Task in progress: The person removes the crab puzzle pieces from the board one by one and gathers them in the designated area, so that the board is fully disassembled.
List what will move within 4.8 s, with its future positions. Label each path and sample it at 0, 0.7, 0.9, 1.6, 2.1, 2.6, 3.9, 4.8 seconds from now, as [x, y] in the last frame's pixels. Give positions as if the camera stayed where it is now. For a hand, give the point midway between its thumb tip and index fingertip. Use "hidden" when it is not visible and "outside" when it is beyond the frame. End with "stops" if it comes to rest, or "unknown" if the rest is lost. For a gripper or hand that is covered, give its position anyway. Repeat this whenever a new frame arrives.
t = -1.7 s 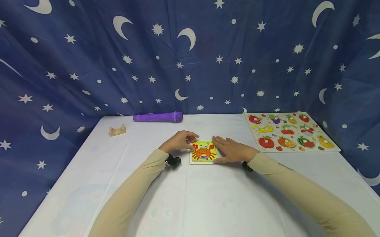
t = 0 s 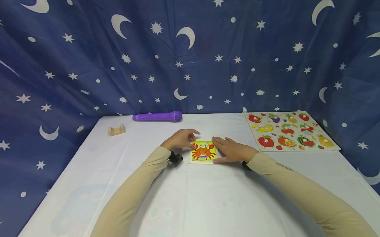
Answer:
yellow puzzle piece with red crab claw: [195, 145] [195, 145] [195, 144] [195, 144] [195, 143] [185, 136] [145, 137] [143, 140]
left hand: [198, 141] [198, 143] [198, 144] [196, 144] [195, 143] [184, 136] [144, 135] [145, 137]

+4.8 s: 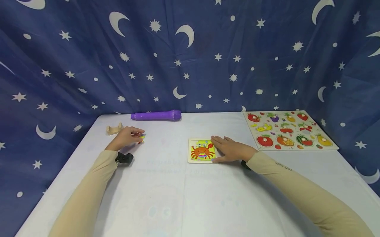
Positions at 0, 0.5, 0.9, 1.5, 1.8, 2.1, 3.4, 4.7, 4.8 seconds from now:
yellow puzzle piece with crab eyes: [202, 143] [202, 143] [202, 143] [202, 143] [202, 143] [202, 142] [202, 141] [154, 135] [152, 136]
left hand: [144, 136] [179, 135] [196, 141] [200, 144] [200, 144] [200, 144] [200, 141] [151, 135] [149, 136]

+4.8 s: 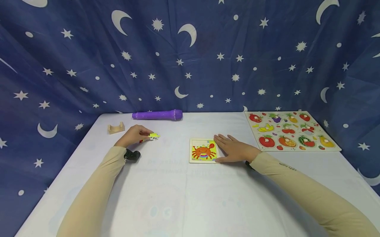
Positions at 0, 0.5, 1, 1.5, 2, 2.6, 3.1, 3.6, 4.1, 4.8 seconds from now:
left hand: [151, 135] [146, 137] [145, 137] [151, 137] [150, 137] [164, 128] [198, 139] [207, 146] stops

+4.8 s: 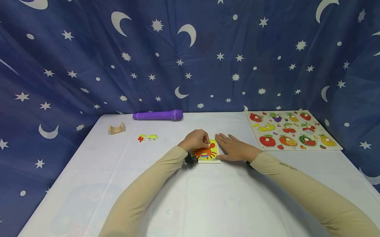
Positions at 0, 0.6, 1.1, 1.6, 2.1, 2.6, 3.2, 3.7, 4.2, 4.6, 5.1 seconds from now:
yellow puzzle piece with red crab claw: [213, 144] [212, 144] [212, 144] [212, 144] [212, 142] [186, 133] [164, 136] stops
left hand: [208, 146] [209, 143] [209, 144] [209, 144] [209, 142] [183, 132] [162, 136] [162, 137] [160, 137] [170, 134] [193, 146]

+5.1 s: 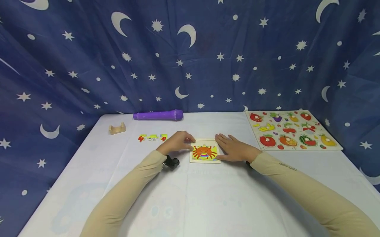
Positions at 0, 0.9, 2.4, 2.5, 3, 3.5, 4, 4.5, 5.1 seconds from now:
yellow and orange puzzle piece with crab leg: [197, 150] [197, 149] [196, 149] [196, 149] [197, 149] [196, 149] [196, 146] [176, 137] [146, 140]
left hand: [194, 146] [195, 150] [196, 150] [195, 150] [195, 150] [195, 149] [194, 147] [173, 137] [144, 139]

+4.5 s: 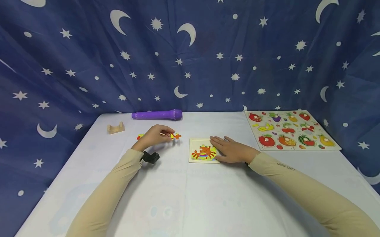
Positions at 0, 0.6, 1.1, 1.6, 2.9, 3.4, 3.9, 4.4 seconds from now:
yellow and orange puzzle piece with crab leg: [175, 136] [145, 139] [137, 144] stops
left hand: [172, 136] [142, 139] [134, 144] [134, 146] [135, 144] [158, 137] [191, 141] [202, 146]

